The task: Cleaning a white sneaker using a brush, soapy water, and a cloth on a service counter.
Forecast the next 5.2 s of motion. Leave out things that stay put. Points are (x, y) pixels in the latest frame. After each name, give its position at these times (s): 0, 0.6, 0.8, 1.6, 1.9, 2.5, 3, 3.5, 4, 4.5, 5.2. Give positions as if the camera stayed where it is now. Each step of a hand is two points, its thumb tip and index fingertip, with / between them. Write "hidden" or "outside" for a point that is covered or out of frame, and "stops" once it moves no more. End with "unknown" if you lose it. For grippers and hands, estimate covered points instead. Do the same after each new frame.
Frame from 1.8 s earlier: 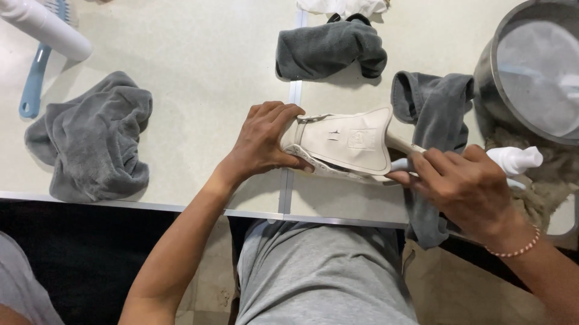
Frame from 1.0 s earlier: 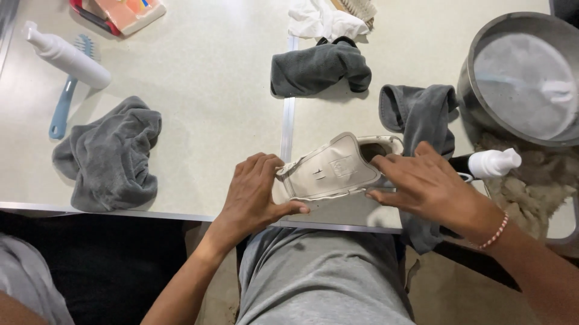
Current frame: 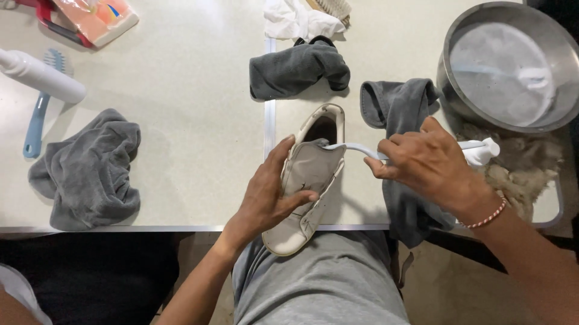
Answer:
white sneaker: (308, 179) (306, 173) (303, 170) (264, 136) (252, 122) (266, 132) (297, 138) stops
long-handled gray shoe brush: (378, 154) (378, 145) (384, 135) (377, 138) (372, 155) (369, 146) (379, 155) (370, 150) (366, 169) (371, 151) (365, 159)
left hand: (315, 198)/(292, 144) (336, 216)/(333, 179) (328, 210)/(325, 173) (263, 121)/(280, 116) (290, 114)/(294, 112) (294, 125)/(298, 112) (293, 166)/(304, 136) (286, 165)/(307, 116) (289, 168)/(312, 119) stops
right hand: (376, 167)/(400, 159) (371, 148)/(403, 148) (376, 143)/(412, 145) (366, 141)/(387, 135) (367, 160)/(390, 164) (363, 147)/(381, 175) (372, 148)/(385, 168) (358, 149)/(379, 170) (358, 154)/(366, 174) (364, 148)/(381, 170) (375, 171)/(376, 171)

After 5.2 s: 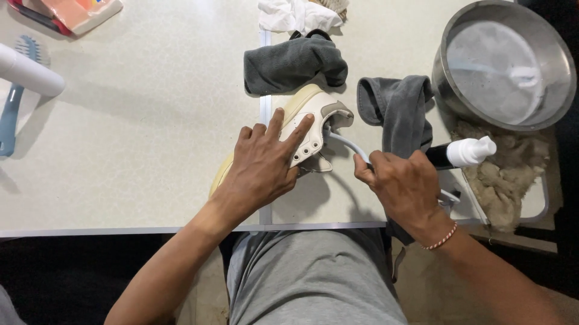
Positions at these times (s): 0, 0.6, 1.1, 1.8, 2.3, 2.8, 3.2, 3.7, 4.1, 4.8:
white sneaker: (291, 137) (295, 138) (289, 135) (285, 137) (289, 140) (290, 142) (291, 138) (291, 163) (316, 168) (321, 176)
long-handled gray shoe brush: (364, 156) (352, 162) (348, 169) (368, 140) (364, 150) (345, 154) (344, 166) (365, 145) (372, 116) (353, 164)
left hand: (288, 167)/(311, 118) (306, 167)/(317, 121) (316, 156)/(307, 111) (318, 161)/(307, 113) (324, 169)/(313, 121) (325, 170)/(314, 125) (324, 163)/(311, 121) (263, 131)/(248, 123) (303, 176)/(295, 149) (254, 111)/(284, 119)
right hand: (373, 169)/(375, 169) (349, 151)/(368, 186) (337, 171)/(368, 184) (350, 145)/(380, 155) (351, 155)/(378, 163) (335, 168)/(361, 176) (336, 177)/(361, 180) (364, 152)/(363, 144) (376, 141)/(367, 105) (343, 174)/(366, 168)

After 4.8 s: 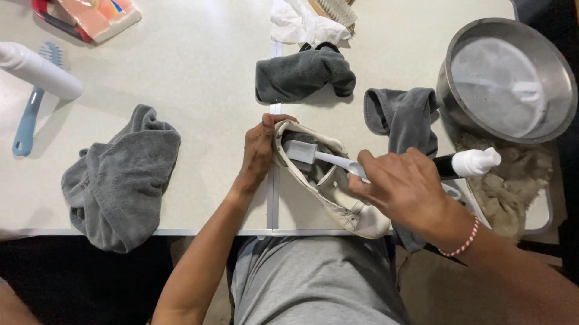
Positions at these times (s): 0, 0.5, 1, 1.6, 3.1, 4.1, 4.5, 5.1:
white sneaker: (329, 181) (324, 184) (326, 184) (327, 182) (333, 186) (329, 196) (328, 194) (321, 202)
long-handled gray shoe brush: (360, 170) (352, 184) (355, 175) (362, 171) (382, 145) (391, 143) stops
left hand: (267, 116)/(294, 124) (251, 146)/(275, 148) (253, 150)/(288, 153) (250, 143)/(287, 151) (262, 128)/(283, 156) (277, 113)/(261, 148) (280, 113)/(264, 148) (270, 125)/(275, 157)
right hand: (351, 179)/(373, 174) (359, 198)/(365, 185) (346, 184)/(371, 183) (353, 180)/(373, 184) (379, 156)/(392, 157) (382, 153)/(414, 148) (381, 152)/(408, 151) (386, 146)/(407, 148)

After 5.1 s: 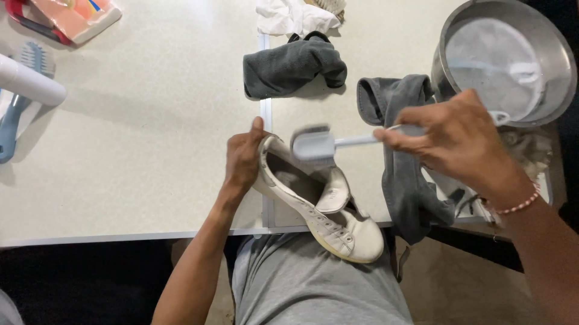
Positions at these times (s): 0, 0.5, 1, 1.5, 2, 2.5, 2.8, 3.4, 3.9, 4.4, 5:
white sneaker: (318, 199) (307, 161) (310, 169) (312, 182) (312, 182) (315, 179) (314, 182) (269, 138) (264, 151) stops
long-handled gray shoe brush: (391, 135) (374, 52) (364, 58) (361, 47) (356, 74) stops
dark gray cloth with black trim: (295, 67) (295, 67) (295, 67) (295, 67) (335, 103) (448, 121) (436, 162) (412, 171) (268, 150) (263, 139) (261, 131)
left hand: (262, 120)/(270, 154) (210, 149)/(252, 143) (221, 179)/(253, 166) (254, 173)/(262, 187) (303, 108)/(298, 74) (328, 183)/(345, 135) (331, 160)/(335, 148) (256, 58)/(249, 67) (248, 90)/(247, 93) (201, 89)/(208, 87) (201, 89)/(229, 83)
right hand: (384, 138)/(406, 139) (369, 79)/(374, 68) (351, 89)/(361, 71) (332, 73)/(341, 41) (359, 77)/(349, 81) (446, 134)/(452, 102) (491, 157)/(457, 134) (452, 170)/(453, 146) (270, 150)/(280, 131) (284, 177)/(267, 157) (283, 179)/(255, 143)

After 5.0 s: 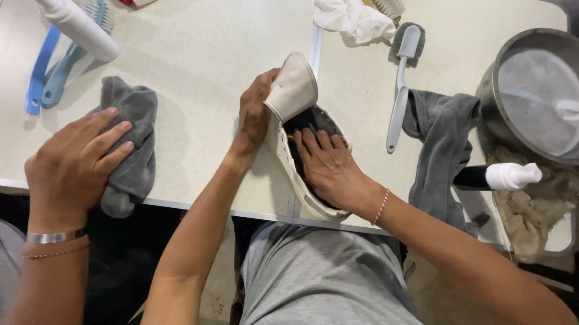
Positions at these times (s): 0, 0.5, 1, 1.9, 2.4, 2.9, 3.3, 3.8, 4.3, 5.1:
white sneaker: (303, 144) (305, 143) (313, 149) (358, 140) (348, 125) (342, 128) (340, 125) (337, 117) (340, 120) (350, 124)
dark gray cloth with black trim: (304, 125) (301, 104) (306, 122) hidden hidden hidden hidden (347, 149) (346, 151) (371, 140)
left hand: (265, 74)/(286, 73) (266, 68)/(284, 71) (289, 74)/(297, 81) (350, 89)/(359, 76) (346, 108)/(349, 89) (339, 104)/(355, 100) (333, 105)/(353, 95) (322, 97)/(350, 88) (329, 99)/(356, 87) (337, 100)/(362, 95)
right hand: (316, 175)/(297, 136) (288, 145)/(284, 131) (311, 170)/(303, 148) (341, 134)/(341, 117) (343, 118)/(351, 107) (353, 138)/(357, 136) (341, 156)/(347, 128) (332, 158)/(344, 136) (351, 119)/(350, 130) (366, 146)/(373, 128)

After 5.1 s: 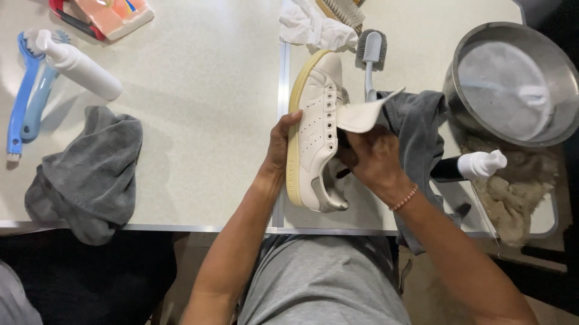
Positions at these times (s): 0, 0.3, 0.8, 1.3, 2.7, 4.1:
white sneaker: (317, 132) (321, 134) (326, 138) (336, 147) (340, 134) (332, 127)
dark gray cloth with black trim: (342, 144) (340, 154) (337, 172) (344, 187) (340, 199) (378, 211)
left hand: (298, 111)/(323, 103) (303, 112)/(322, 107) (315, 114)/(338, 107) (331, 128)/(342, 113) (331, 129)/(337, 97) (325, 122)/(330, 88)
right hand: (334, 151)/(337, 134) (329, 143)/(334, 130) (330, 184)/(355, 182) (333, 210)/(338, 207) (321, 219)/(335, 192) (366, 225)/(380, 220)

